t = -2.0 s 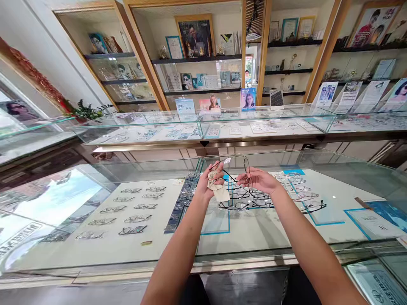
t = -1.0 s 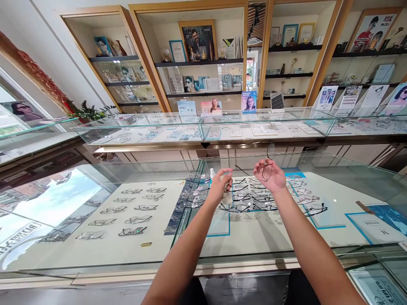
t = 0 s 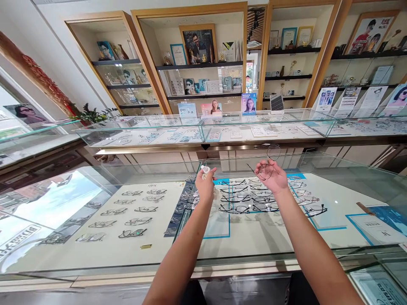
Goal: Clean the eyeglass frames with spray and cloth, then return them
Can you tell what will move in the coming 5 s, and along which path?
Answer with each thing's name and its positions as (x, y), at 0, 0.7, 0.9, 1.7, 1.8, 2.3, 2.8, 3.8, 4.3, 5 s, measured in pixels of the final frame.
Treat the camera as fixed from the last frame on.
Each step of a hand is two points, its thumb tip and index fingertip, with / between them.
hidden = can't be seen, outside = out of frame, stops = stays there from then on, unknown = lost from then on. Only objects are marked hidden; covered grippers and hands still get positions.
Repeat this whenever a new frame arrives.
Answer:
thin black wire-frame eyeglasses: (268, 163) (263, 164) (262, 165) (256, 165) (253, 167) (238, 175) (233, 178) (246, 169) stops
small white spray bottle: (205, 170) (217, 168) (215, 167) (218, 172) (221, 175) (221, 175) (222, 177) (211, 167) (214, 175) (215, 178)
beige cleaning cloth: (216, 187) (214, 183) (216, 186) (221, 191) (222, 194) (220, 188) (218, 180) (209, 175) (211, 179) (197, 171)
left hand: (215, 169)/(210, 168) (213, 164)/(216, 162) (210, 163)/(213, 162) (215, 167)/(219, 166) (219, 170)/(223, 169) (218, 166)/(224, 178) (225, 173)/(225, 179) (215, 169)/(214, 171) (217, 178)/(215, 178) (208, 167)/(200, 171)
right hand: (271, 162)/(272, 165) (267, 165)/(267, 166) (265, 165)/(266, 167) (259, 168)/(259, 170) (255, 169)/(254, 171) (238, 178)/(239, 181) (234, 182)/(235, 185) (248, 170)/(247, 172) stops

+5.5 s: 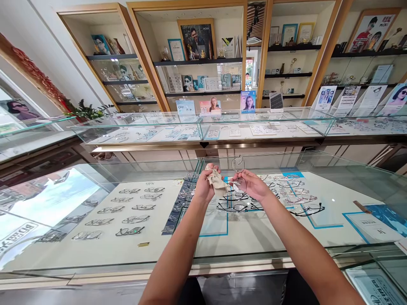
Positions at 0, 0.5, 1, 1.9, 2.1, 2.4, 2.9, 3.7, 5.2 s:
thin black wire-frame eyeglasses: (240, 173) (247, 171) (256, 167) (241, 171) stops
beige cleaning cloth: (216, 180) (231, 182) (242, 192) (235, 188) (235, 190) (236, 194) (237, 194) (235, 195) (239, 193)
left hand: (213, 171)/(211, 170) (225, 175)/(221, 172) (234, 192)/(236, 193) (238, 181)/(231, 174) (240, 181)/(237, 175) (242, 184)/(242, 182) (235, 178)/(240, 178) (243, 184)/(242, 180) (243, 182)/(241, 177)
right hand: (241, 175)/(241, 177) (249, 171)/(248, 173) (258, 166)/(257, 168) (242, 171)/(242, 174) stops

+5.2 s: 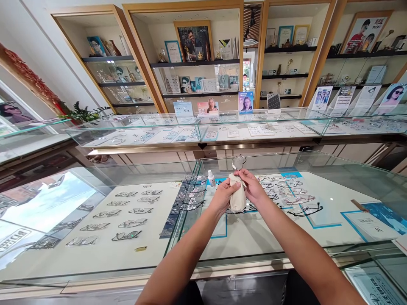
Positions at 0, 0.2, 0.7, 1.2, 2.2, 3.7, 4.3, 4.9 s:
thin black wire-frame eyeglasses: (238, 170) (238, 171) (235, 171) (234, 171) (236, 171) (233, 177) (233, 179) (233, 180)
beige cleaning cloth: (237, 194) (236, 195) (234, 191) (229, 188) (235, 190) (225, 182) (226, 182) (225, 187)
left hand: (242, 183)/(240, 178) (241, 182)/(240, 178) (234, 176)/(236, 176) (234, 176)/(234, 175) (235, 179)/(236, 183) (219, 170)/(227, 173) (233, 181)/(230, 179) (234, 181)/(232, 177)
right hand: (239, 172)/(239, 176) (239, 173)/(240, 175) (235, 175)/(231, 176) (233, 177)/(232, 181) (237, 173)/(237, 174) (237, 177)/(237, 181) (235, 182)/(234, 186) (236, 181)/(236, 186)

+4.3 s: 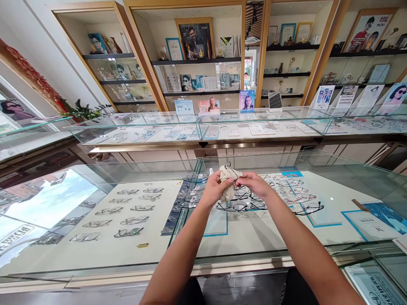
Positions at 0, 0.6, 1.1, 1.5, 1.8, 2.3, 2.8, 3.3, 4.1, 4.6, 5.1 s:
thin black wire-frame eyeglasses: (235, 178) (234, 179) (231, 181) (235, 180) (232, 180) (241, 172) (232, 168) (229, 171) (237, 151) (244, 154) (229, 138)
beige cleaning cloth: (228, 180) (227, 186) (226, 189) (229, 190) (227, 193) (213, 171) (225, 175) (224, 164) (211, 154) (202, 152) (193, 150)
left hand: (235, 179)/(232, 177) (235, 180)/(233, 176) (232, 173)/(228, 181) (231, 174)/(232, 179) (234, 176)/(229, 180) (212, 164)/(214, 170) (215, 158)/(223, 157) (213, 152)/(219, 149) (232, 161)/(226, 133) (237, 162)/(232, 141) (221, 146)/(199, 130)
right hand: (236, 181)/(236, 185) (237, 180)/(237, 184) (231, 187)/(230, 190) (237, 181)/(238, 185) (232, 185)/(232, 190) (248, 171)/(248, 176) (236, 171)/(237, 177) (234, 182)/(235, 187) (245, 152)/(251, 162) (247, 150)/(252, 163) (250, 152)/(257, 132)

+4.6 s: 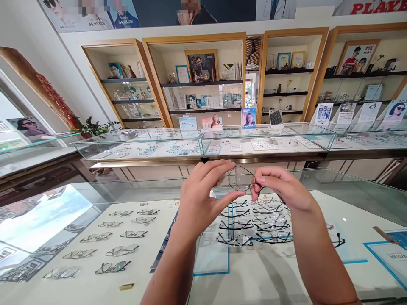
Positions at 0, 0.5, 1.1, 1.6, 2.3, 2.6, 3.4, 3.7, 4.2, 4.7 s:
thin black wire-frame eyeglasses: (251, 181) (234, 164) (235, 160) (238, 158) (237, 158) (237, 158) (233, 159) stops
beige cleaning cloth: (203, 180) (193, 179) (197, 182) (199, 180) (199, 181) (199, 181) (197, 184) stops
left hand: (243, 190)/(237, 167) (224, 172)/(201, 156) (224, 170)/(202, 155) (222, 170)/(206, 156) (223, 170)/(205, 156) (223, 170)/(205, 156) (223, 171)/(199, 155) stops
right hand: (254, 177)/(260, 191) (258, 181)/(265, 158) (257, 175)/(267, 154) (262, 173)/(272, 150) (263, 172)/(271, 151) (263, 173)/(271, 152) (257, 174)/(260, 155) stops

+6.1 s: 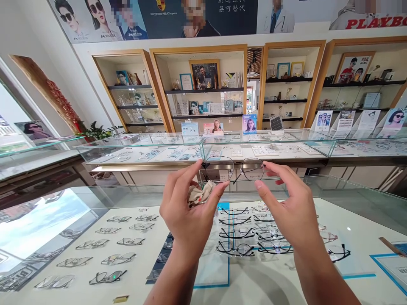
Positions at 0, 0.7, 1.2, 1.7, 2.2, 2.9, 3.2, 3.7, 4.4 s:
right hand: (259, 181)/(261, 165) (263, 180)/(268, 160) (266, 181)/(274, 159) (264, 181)/(275, 159) (260, 180)/(266, 157) (275, 179)/(274, 163) (279, 174)/(276, 168) (278, 173)/(274, 169) (278, 169)/(275, 163)

